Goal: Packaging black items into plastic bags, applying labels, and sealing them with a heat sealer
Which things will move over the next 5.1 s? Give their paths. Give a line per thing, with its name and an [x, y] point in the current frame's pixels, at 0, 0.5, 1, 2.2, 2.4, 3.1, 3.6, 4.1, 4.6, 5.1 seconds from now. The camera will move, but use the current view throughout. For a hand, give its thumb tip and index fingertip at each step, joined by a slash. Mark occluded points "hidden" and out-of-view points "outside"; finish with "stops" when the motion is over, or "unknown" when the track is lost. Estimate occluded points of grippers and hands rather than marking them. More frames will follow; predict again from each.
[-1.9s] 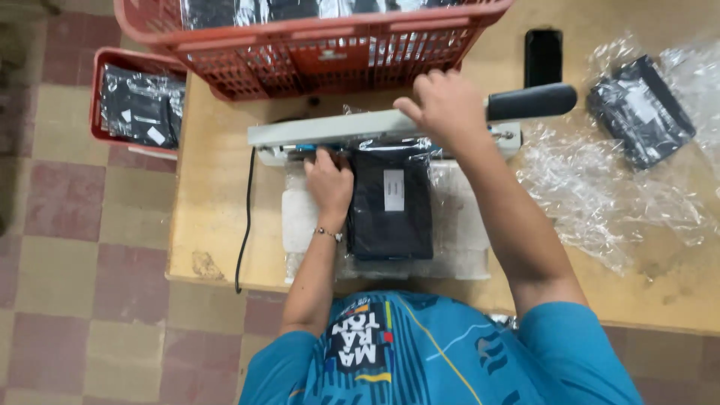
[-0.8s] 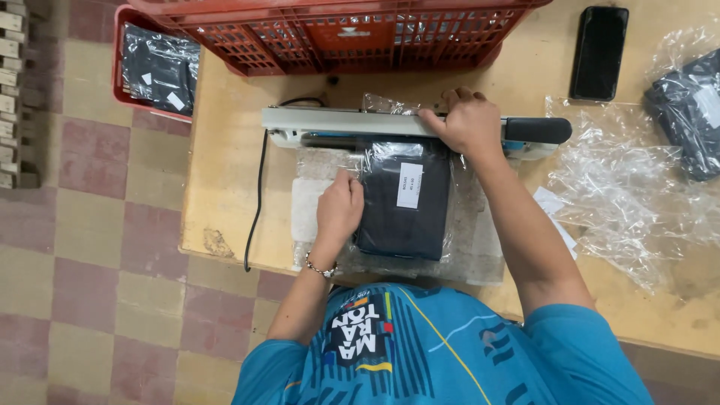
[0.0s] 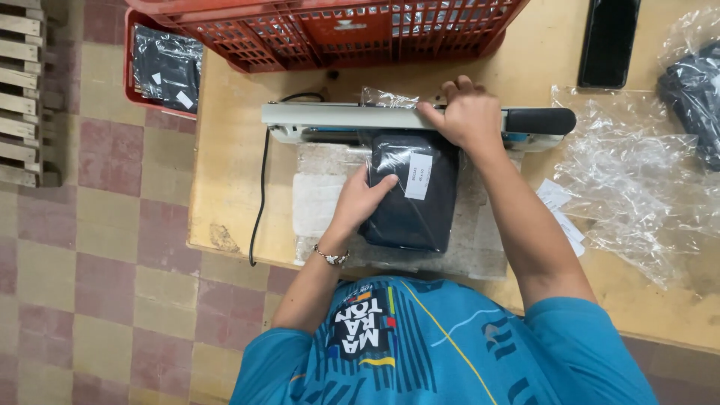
heat sealer with white lever and black handle: [416, 118] [416, 117] [418, 118] [416, 118] [416, 118] [417, 117] [417, 118] [433, 112] stops
black item in clear plastic bag: [411, 191] [417, 191] [417, 190] [414, 191] [414, 191] [416, 190] [411, 190] [416, 189] [435, 231] [457, 221]
left hand: [401, 174]/[386, 171] [405, 177]/[401, 164] [402, 178]/[395, 164] [393, 173]/[387, 161] [393, 173]/[386, 162] [404, 179]/[400, 167] [397, 178]/[391, 165] [409, 190]/[397, 173] [413, 261]/[417, 245] [405, 159]/[384, 150]
right hand: [419, 106]/[445, 91] [420, 103]/[447, 92] [420, 103]/[448, 93] [419, 105]/[446, 91] [419, 105]/[446, 91] [420, 104]/[446, 92] [421, 104]/[448, 92] [453, 135]/[449, 128] [451, 169]/[455, 161] [397, 201]/[414, 170]

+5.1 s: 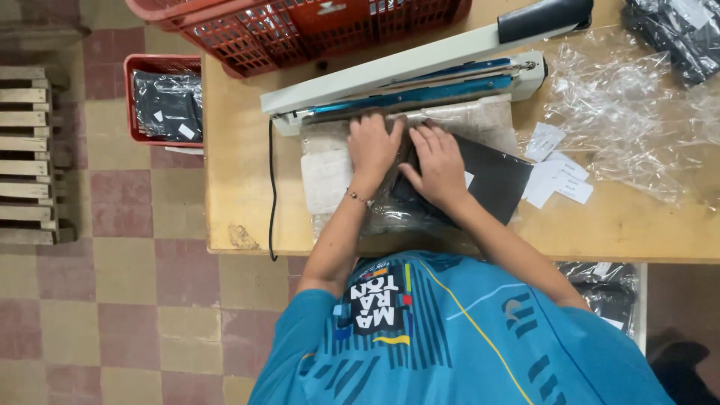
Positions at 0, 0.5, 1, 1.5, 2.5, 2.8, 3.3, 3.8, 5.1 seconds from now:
black item in clear plastic bag: [461, 180] [465, 180] [465, 182] [463, 183] [526, 234] [559, 309] [642, 348] stops
left hand: [401, 125]/[380, 123] [397, 114]/[386, 116] [377, 201]/[361, 170] [355, 198]/[349, 181] [478, 267]/[466, 268] [508, 296]/[515, 287] [459, 248]/[455, 246] [301, 44]/[300, 39] outside
right hand: [401, 163]/[411, 129] [393, 173]/[409, 130] [407, 155]/[420, 117] [365, 210]/[369, 166] [507, 235]/[538, 176] [572, 326]/[565, 304] [633, 332]/[650, 338] [409, 179]/[405, 176] [414, 157]/[410, 157]

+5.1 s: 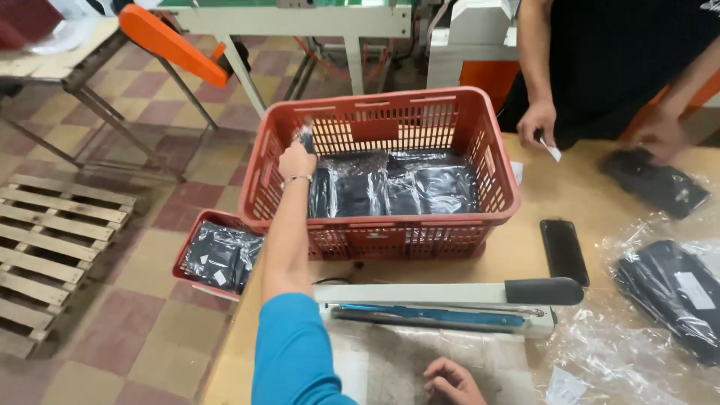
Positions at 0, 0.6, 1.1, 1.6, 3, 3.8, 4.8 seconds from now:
black item in clear plastic bag: [306, 142] [431, 356] [409, 375] outside outside outside outside
small white paper label: hidden hidden hidden outside outside [498, 364] outside
left hand: [309, 156]/[303, 155] [380, 326]/[379, 280] outside outside/[367, 398] outside [432, 346]/[428, 339] [457, 382]/[455, 374]
right hand: [432, 376]/[428, 374] [457, 370]/[479, 325] outside/[443, 370] outside outside [492, 369]/[500, 361] outside/[454, 386]

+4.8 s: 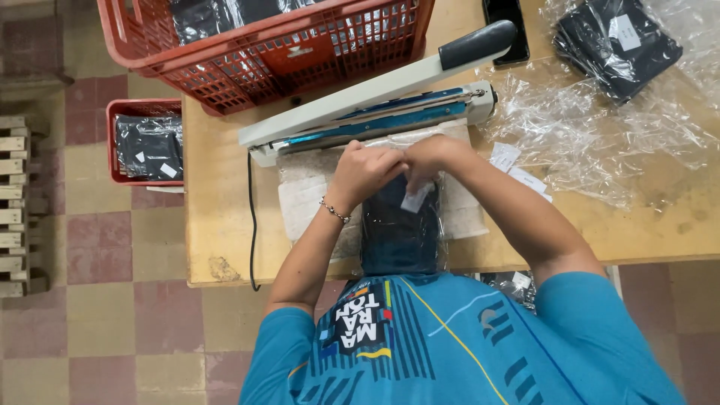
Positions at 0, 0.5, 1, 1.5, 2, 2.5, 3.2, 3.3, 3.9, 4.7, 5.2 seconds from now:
black item in clear plastic bag: [401, 223] [402, 217] [403, 267] [395, 203] [393, 204] [392, 196] [388, 185] [388, 187] [384, 185] [385, 180] [429, 154]
small white paper label: [416, 197] [415, 195] [410, 186] [405, 177] [401, 180] [400, 172] [394, 160] [394, 161] [391, 159] [393, 156] [433, 128]
left hand: [405, 162]/[402, 156] [367, 156]/[364, 153] [342, 263]/[331, 258] [344, 159]/[328, 151] [343, 141]/[336, 144] [322, 139]/[313, 142] [332, 134]/[325, 139] [332, 133]/[325, 139] [336, 95]/[332, 96] [309, 90]/[307, 88] [145, 104]/[134, 107]
right hand: [409, 193]/[409, 177] [435, 152]/[448, 148] [478, 243]/[478, 234] [435, 128]/[443, 110] [419, 117]/[420, 117] [431, 98]/[432, 93] [425, 99]/[436, 99] [426, 97]/[434, 101] [419, 86]/[422, 79] [450, 90]/[462, 96] [347, 8]/[376, 6]

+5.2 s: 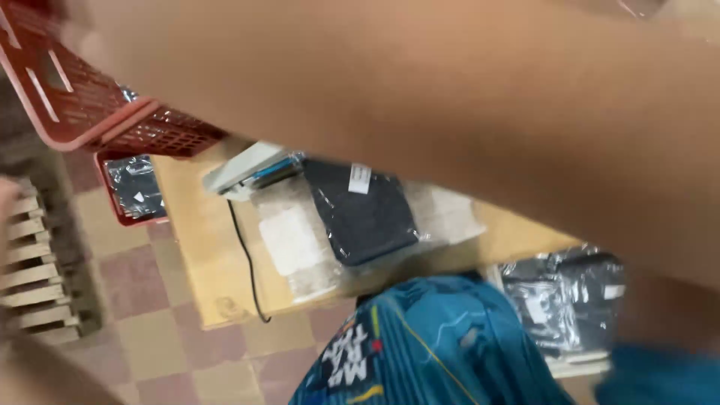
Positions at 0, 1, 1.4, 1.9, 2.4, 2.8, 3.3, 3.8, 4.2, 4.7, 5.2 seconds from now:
heat sealer with white lever and black handle: [309, 141] [309, 141] [303, 168] [306, 169] [313, 165] [306, 169] [309, 169] [317, 164] [319, 163] [323, 158] [330, 146]
black item in clear plastic bag: [362, 210] [366, 222] [361, 214] [362, 217] [363, 219] [363, 214] [347, 235] [357, 227] [358, 216] [351, 229] [356, 218]
small white paper label: [360, 179] [368, 191] [364, 184] [365, 187] [364, 187] [364, 184] [344, 205] [353, 194] [359, 189] [353, 193] [356, 187]
left hand: [59, 213]/[53, 214] [283, 132]/[274, 133] [302, 132]/[300, 123] [297, 139]/[300, 136] [298, 137]/[299, 135] [298, 137]/[299, 134] [318, 212]/[309, 224] [312, 206]/[311, 216] [320, 198]/[319, 196] [339, 195]/[328, 196] [340, 201]/[330, 202]
right hand: [207, 76]/[244, 61] [377, 88]/[400, 69] [375, 92]/[379, 87] [376, 99]/[378, 92] [374, 98]/[374, 90] [353, 108]/[373, 99] [354, 139]/[375, 111] [349, 138]/[376, 112] [351, 138]/[375, 112] [354, 142]/[379, 117] [353, 143]/[381, 113]

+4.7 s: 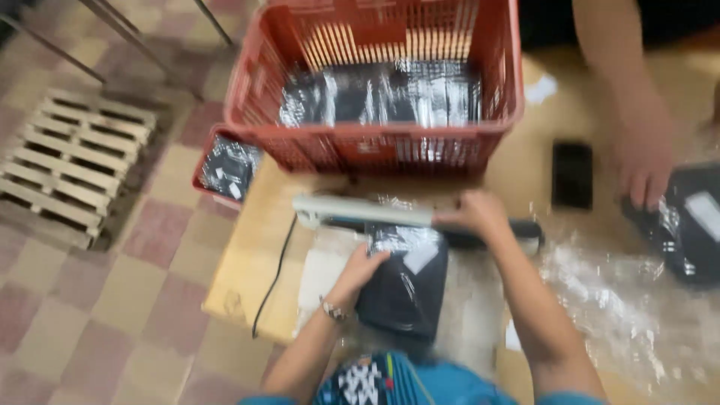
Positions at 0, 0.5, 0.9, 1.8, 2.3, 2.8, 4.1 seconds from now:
left hand: [401, 252]/[389, 250] [398, 258]/[387, 255] [393, 255]/[385, 251] [386, 253]/[381, 251] [390, 254]/[382, 254] [384, 255]/[378, 255] [399, 268]/[386, 259]
right hand: [433, 223]/[461, 217] [431, 223]/[464, 215] [432, 222]/[466, 215] [430, 223]/[466, 214] [431, 224]/[466, 214] [431, 223]/[466, 214] [444, 196]/[462, 192]

